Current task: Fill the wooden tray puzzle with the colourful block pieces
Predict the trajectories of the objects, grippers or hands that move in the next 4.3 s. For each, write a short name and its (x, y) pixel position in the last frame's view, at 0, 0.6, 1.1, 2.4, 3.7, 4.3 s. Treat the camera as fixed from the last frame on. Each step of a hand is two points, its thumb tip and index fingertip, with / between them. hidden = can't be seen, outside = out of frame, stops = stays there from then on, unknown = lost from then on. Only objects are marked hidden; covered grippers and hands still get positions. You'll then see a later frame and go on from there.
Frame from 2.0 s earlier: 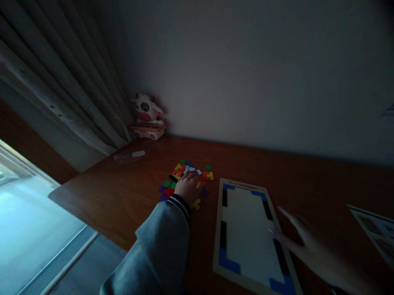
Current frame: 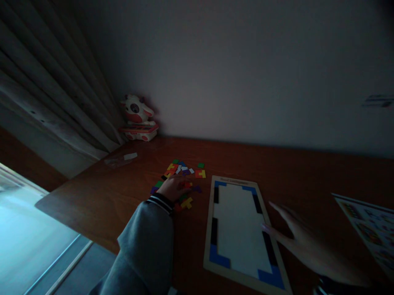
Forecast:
right hand: (266, 222)/(270, 204) (267, 223)/(271, 202) (227, 193)/(223, 185) (205, 177)/(204, 168) (197, 179)/(197, 172) (200, 181)/(200, 172)

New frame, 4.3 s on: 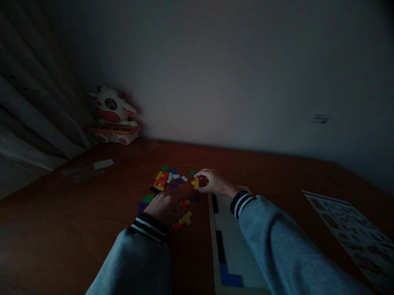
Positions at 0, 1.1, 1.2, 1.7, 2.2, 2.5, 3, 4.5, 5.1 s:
yellow T-shaped block: (196, 183) (249, 225) (249, 228) (248, 230) (256, 224) (255, 220) (256, 221) hidden hidden
orange U-shaped block: hidden (246, 231) (246, 232) (249, 243) stops
yellow T-shaped block: hidden (230, 224) (235, 226) (239, 226) (236, 229) (236, 229) (236, 229) (236, 224) (225, 220)
orange U-shaped block: hidden (225, 225) (229, 227) (233, 228) (225, 224) (223, 223) (223, 223) (251, 231) (250, 231)
right hand: (195, 190)/(194, 179) (254, 236)/(244, 217) (254, 238)/(243, 219) (253, 239)/(244, 222) (260, 229)/(251, 219) (255, 218)/(252, 201) (258, 219)/(253, 203) (253, 221)/(244, 221) (251, 221)/(243, 221)

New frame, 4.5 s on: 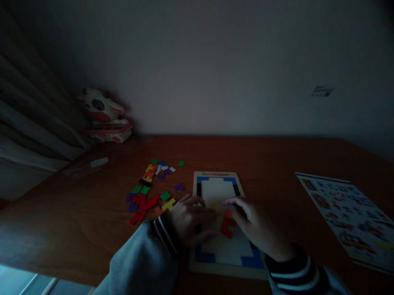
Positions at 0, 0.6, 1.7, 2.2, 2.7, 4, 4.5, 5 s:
yellow T-shaped block: (213, 209) (203, 206) hidden hidden hidden (205, 208) (200, 209) (197, 207)
orange U-shaped block: (228, 215) (228, 215) (215, 213) (210, 206) (210, 207) (209, 209) (207, 208) (204, 208)
left hand: (215, 236)/(220, 216) (202, 221)/(205, 211) (211, 221)/(215, 208) (208, 219)/(213, 211) (206, 223)/(211, 216) (206, 224)/(211, 216) (206, 228)/(210, 215) (202, 227)/(206, 214)
right hand: (230, 205)/(224, 206) (229, 205)/(223, 206) (221, 213)/(219, 204) (223, 228)/(225, 215) (223, 231)/(225, 216) (224, 232)/(224, 215) (225, 233)/(224, 215) (226, 228)/(227, 215)

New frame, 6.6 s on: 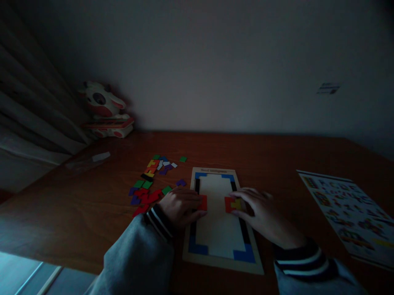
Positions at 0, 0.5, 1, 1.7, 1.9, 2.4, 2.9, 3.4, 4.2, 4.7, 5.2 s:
left hand: (205, 214)/(205, 207) (205, 214)/(205, 207) (205, 214)/(204, 206) (204, 202)/(203, 186) (205, 194)/(204, 178) (199, 190)/(201, 181) (201, 199)/(200, 180) (203, 217)/(201, 185) (156, 189)/(154, 183) (156, 201)/(160, 193) (157, 199)/(160, 187)
right hand: (235, 210)/(230, 197) (232, 209)/(230, 197) (226, 209)/(224, 194) (229, 201)/(229, 184) (226, 193)/(224, 178) (232, 186)/(226, 176) (233, 188)/(229, 176) (233, 198)/(233, 181) (238, 193)/(236, 181) stops

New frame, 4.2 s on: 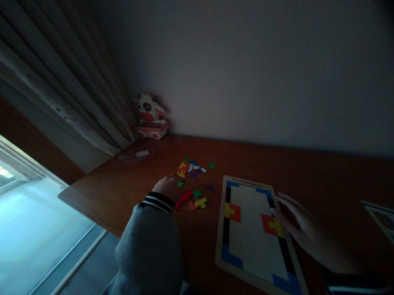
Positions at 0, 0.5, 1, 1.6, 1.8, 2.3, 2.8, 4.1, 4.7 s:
red zigzag block: (183, 198) (183, 198) (185, 192) (179, 190) (173, 184) (177, 177) (174, 185) (185, 189) (193, 191)
red zigzag block: (178, 205) (178, 205) (178, 205) (178, 205) (178, 205) (169, 207) (174, 217) hidden (218, 223)
left hand: (188, 188)/(186, 183) (188, 200)/(190, 193) (188, 198)/(191, 187) (184, 194)/(184, 190) (178, 187)/(178, 184) (180, 180)/(179, 178) (179, 188)/(177, 186) (190, 191)/(189, 188) (198, 194)/(197, 191)
right hand: (276, 211)/(273, 197) (278, 211)/(276, 198) (277, 211)/(276, 199) (275, 212)/(274, 199) (253, 212)/(250, 205) (178, 224)/(169, 211) (177, 219)/(175, 219) (189, 243)/(183, 236) (218, 229)/(211, 221)

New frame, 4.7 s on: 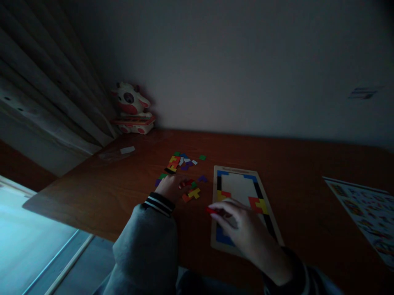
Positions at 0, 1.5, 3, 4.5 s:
red zigzag block: (185, 184) (242, 237) (247, 244) hidden
red zigzag block: (212, 211) (251, 214) (253, 247) hidden
left hand: (190, 186)/(189, 184) (250, 227)/(243, 211) (251, 264)/(248, 255) (167, 189)/(170, 183)
right hand: (213, 216)/(206, 210) (248, 216)/(243, 213) (254, 242)/(252, 241) (183, 192)/(176, 186)

